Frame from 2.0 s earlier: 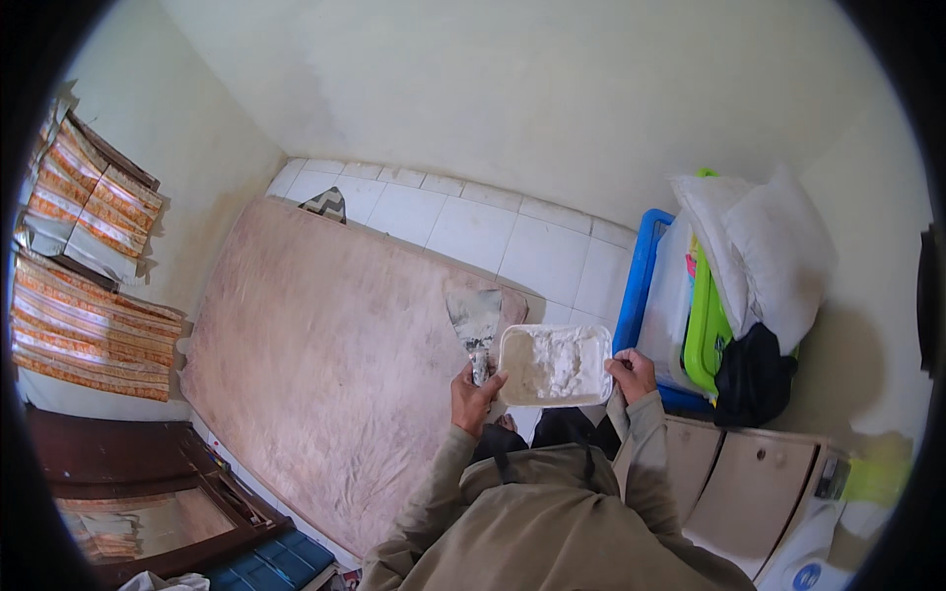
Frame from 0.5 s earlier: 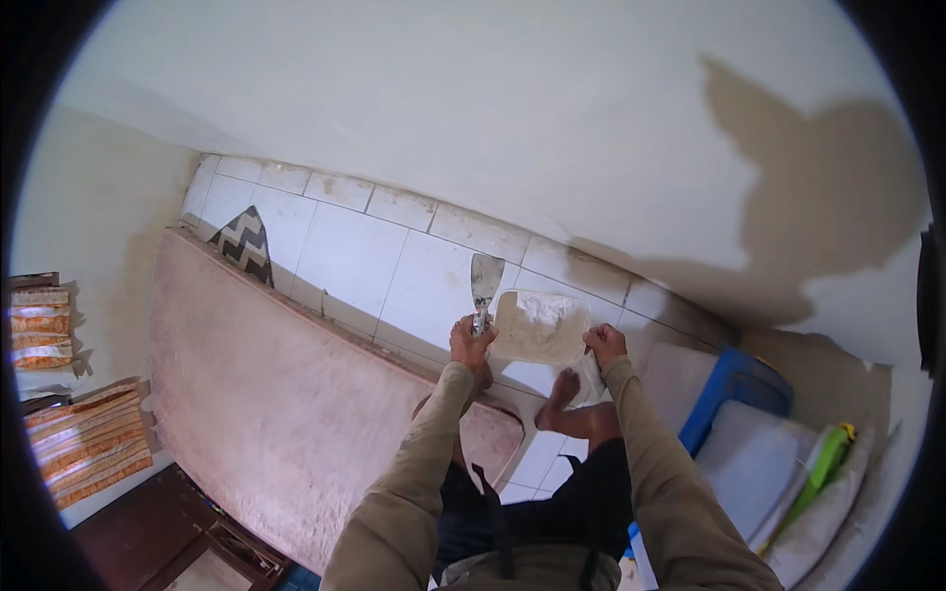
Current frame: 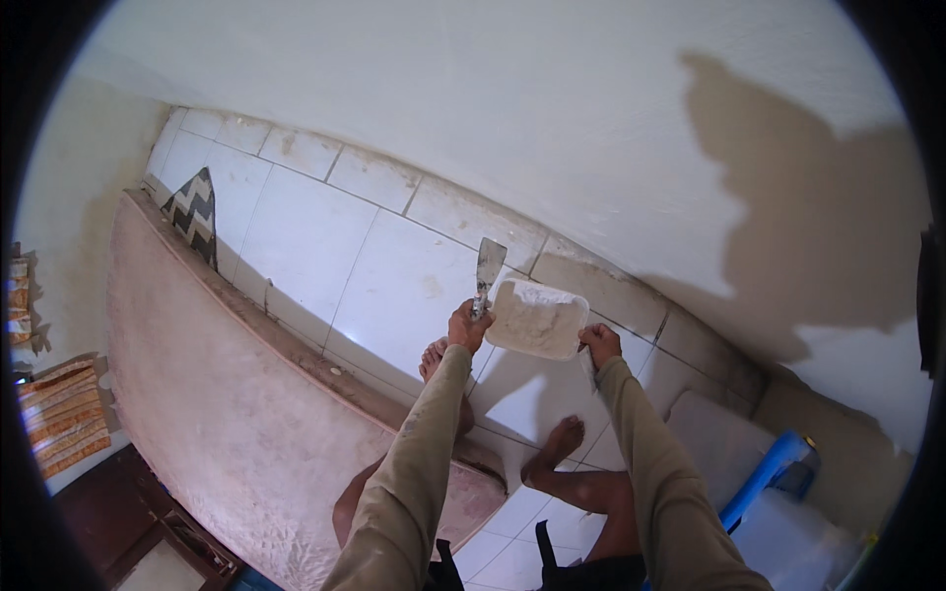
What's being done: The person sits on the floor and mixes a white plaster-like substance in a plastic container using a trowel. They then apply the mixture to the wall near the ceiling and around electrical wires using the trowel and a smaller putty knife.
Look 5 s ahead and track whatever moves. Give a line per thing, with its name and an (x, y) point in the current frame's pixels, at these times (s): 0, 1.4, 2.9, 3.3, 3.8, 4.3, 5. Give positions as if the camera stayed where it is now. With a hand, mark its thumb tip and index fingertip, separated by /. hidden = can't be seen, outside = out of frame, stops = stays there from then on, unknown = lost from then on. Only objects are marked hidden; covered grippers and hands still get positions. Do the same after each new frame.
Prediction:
white plastic container of plaster: (537, 319) (549, 303) stops
wide putty knife with dark handle: (488, 272) (532, 478) (498, 261) (501, 266) (501, 264) (495, 273) (508, 334)
flat rectangular metal scraper: (590, 368) (641, 478) (540, 311) (541, 305) (550, 306) (600, 319) (574, 314)
left hand: (493, 315)/(486, 305) (526, 550)/(526, 523) (503, 294)/(497, 282) (502, 294)/(497, 288) (502, 293)/(497, 286) (489, 300)/(482, 308) (489, 371)/(479, 366)
right hand: (577, 331)/(581, 334) (660, 500)/(658, 479) (542, 314)/(553, 307) (547, 313)/(552, 300) (558, 316)/(559, 302) (609, 332)/(611, 314) (608, 334)/(600, 321)

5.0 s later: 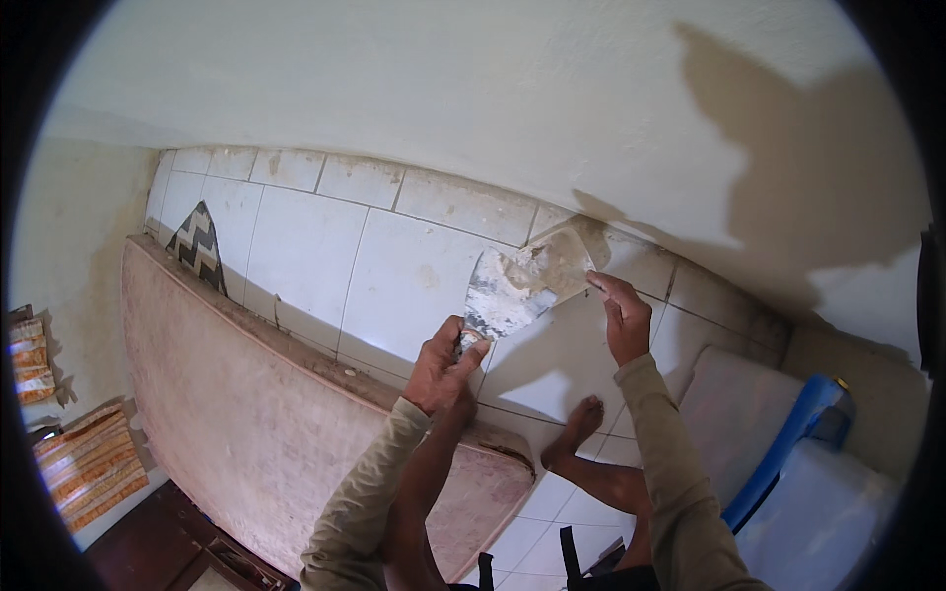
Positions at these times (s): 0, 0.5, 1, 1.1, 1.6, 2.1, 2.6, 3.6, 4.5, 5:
wide putty knife with dark handle: (498, 303) (477, 246) (476, 251) (479, 250) (482, 247) (479, 244) (473, 245) (664, 562) hidden hidden
flat rectangular metal scraper: (569, 275) (545, 273) (572, 271) (573, 260) (549, 266) (539, 269) (537, 281) (865, 472) hidden hidden
left hand: (482, 344)/(473, 341) (474, 274)/(467, 273) (478, 274)/(476, 275) (482, 273)/(482, 275) (487, 270)/(489, 270) (481, 266)/(487, 267) (473, 269)/(476, 266) outside unknown
right hand: (609, 292)/(597, 278) (548, 275)/(554, 265) (578, 283)/(585, 271) (580, 272)/(587, 259) (556, 283)/(556, 264) (539, 292)/(538, 273) (547, 289)/(543, 273) unknown

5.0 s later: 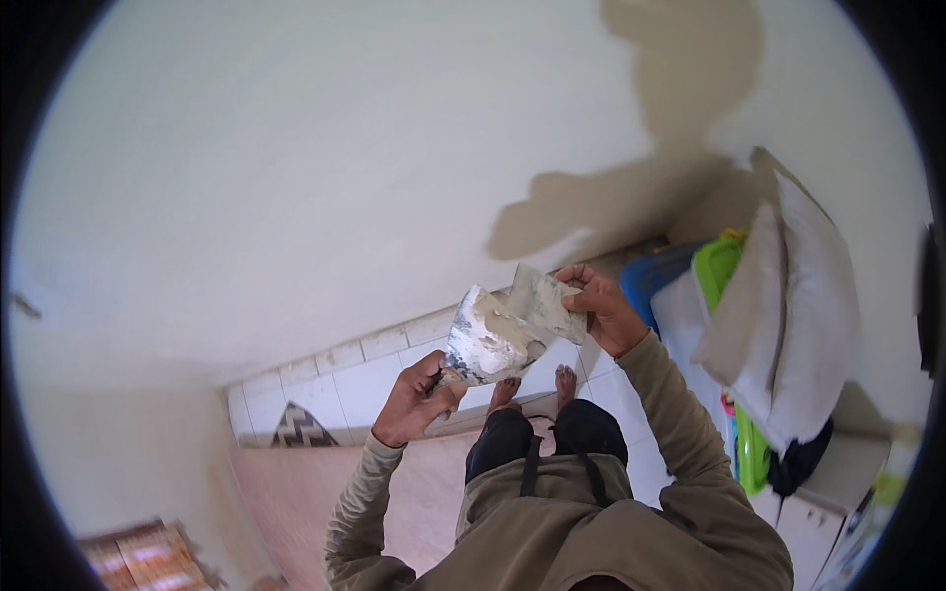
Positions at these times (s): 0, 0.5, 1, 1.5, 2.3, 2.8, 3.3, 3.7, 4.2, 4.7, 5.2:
wide putty knife with dark handle: (485, 344) (506, 367) (575, 491) outside outside outside outside outside (679, 562) (678, 556) (667, 564)
flat rectangular metal scraper: (547, 304) (559, 361) (639, 540) outside outside outside outside outside (690, 564) (689, 556) (680, 560)
tangled pale extension cord with socket: hidden hidden hidden (710, 517) (710, 517) (710, 517) (710, 517) (710, 517) (710, 517) (700, 510) (681, 496)
left hand: (463, 388)/(463, 379) (456, 397)/(455, 393) (503, 507)/(500, 499) outside outside outside outside outside (678, 575)/(675, 573) (676, 567)/(674, 564) (670, 572)/(666, 567)
right hand: (568, 300)/(560, 279) (569, 385)/(576, 386) (625, 547)/(636, 554) outside outside outside outside outside (713, 502)/(721, 496) (683, 494)/(683, 488) (703, 462)/(710, 449)

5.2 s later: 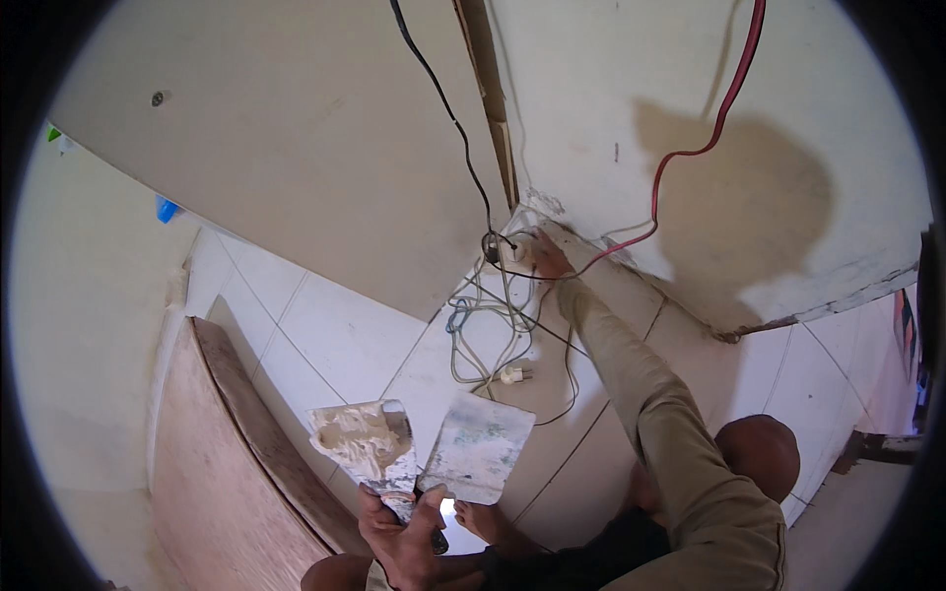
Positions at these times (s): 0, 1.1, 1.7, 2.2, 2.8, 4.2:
wide putty knife with dark handle: (371, 448) (529, 375) (552, 389) (561, 394) (528, 396) (465, 427)
flat rectangular metal scraper: (477, 448) (602, 382) (699, 326) (639, 382) (646, 360) (610, 262)
tangled pale extension cord with socket: (495, 318) (468, 348) stops
left hand: (443, 493)/(409, 474) (577, 420)/(554, 414) (575, 438)/(565, 431) (583, 448)/(571, 451) (556, 450)/(547, 442) (503, 470)/(493, 474)
right hand: (533, 253)/(531, 229) (621, 421)/(600, 410) (723, 339)/(722, 312) (663, 395)/(651, 391) (667, 354)/(656, 336) (617, 251)/(613, 245)

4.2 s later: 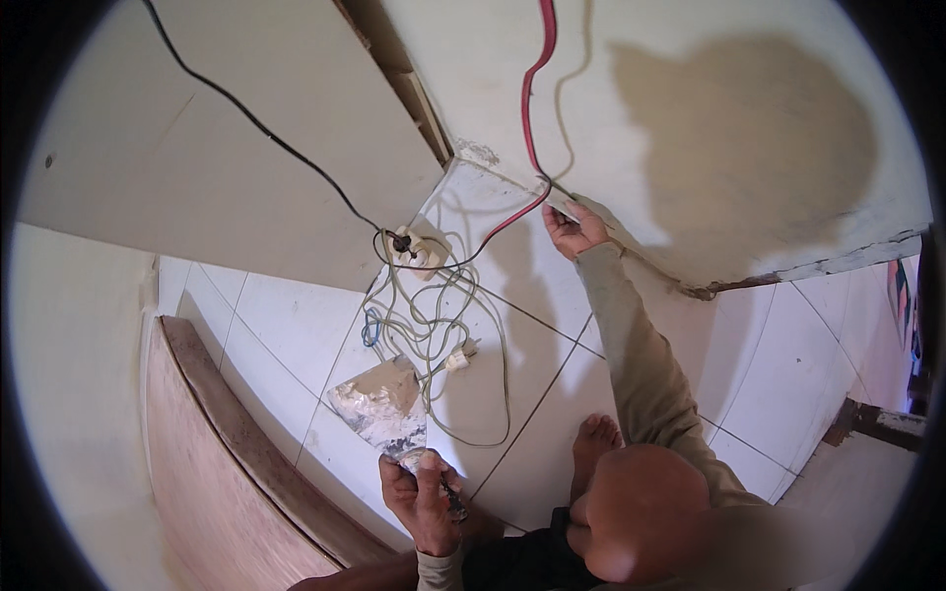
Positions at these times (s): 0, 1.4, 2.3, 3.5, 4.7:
wide putty knife with dark handle: (386, 409) (472, 344) (425, 384) (506, 350) (458, 365)
flat rectangular metal scraper: (562, 211) (574, 349) (558, 227) (635, 323) (608, 252)
left hand: (428, 455)/(421, 459) (500, 398)/(496, 396) (454, 427)/(453, 433) (523, 399)/(520, 399) (480, 411)/(479, 407)
right hand: (569, 198)/(565, 193) (606, 340)/(590, 333) (564, 227)/(563, 224) (656, 336)/(654, 314) (615, 256)/(610, 250)

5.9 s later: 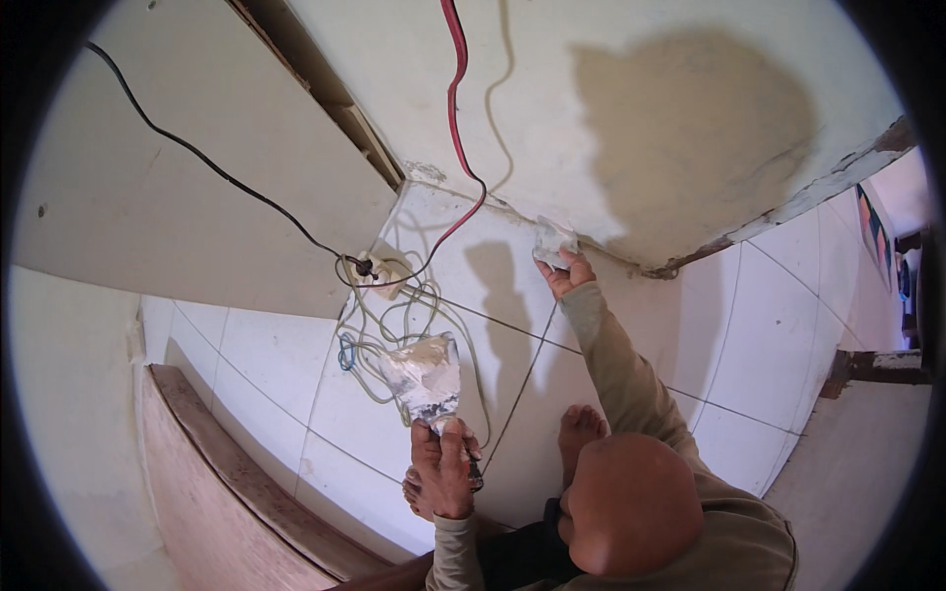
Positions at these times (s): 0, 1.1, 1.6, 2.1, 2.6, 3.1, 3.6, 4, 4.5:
wide putty knife with dark handle: (424, 378) (422, 388) (424, 387) (428, 386) (428, 388) (450, 369) (499, 364) (479, 363) (471, 356)
flat rectangular metal scraper: (554, 244) (513, 223) (539, 195) (491, 253) (520, 226) (600, 253) (515, 319) (551, 286) (528, 337)
left hand: (453, 424)/(454, 426) (449, 429)/(451, 430) (453, 427)/(455, 429) (456, 427)/(456, 427) (455, 432)/(453, 433) (474, 416)/(472, 412) (504, 416)/(505, 411) (492, 415)/(490, 414) (490, 406)/(488, 404)
right hand: (559, 246)/(563, 235) (517, 220)/(507, 213) (556, 200)/(542, 192) (500, 247)/(492, 248) (531, 234)/(523, 228) (608, 272)/(600, 264) (553, 314)/(535, 309) (592, 295)/(572, 289) (551, 366)/(540, 355)

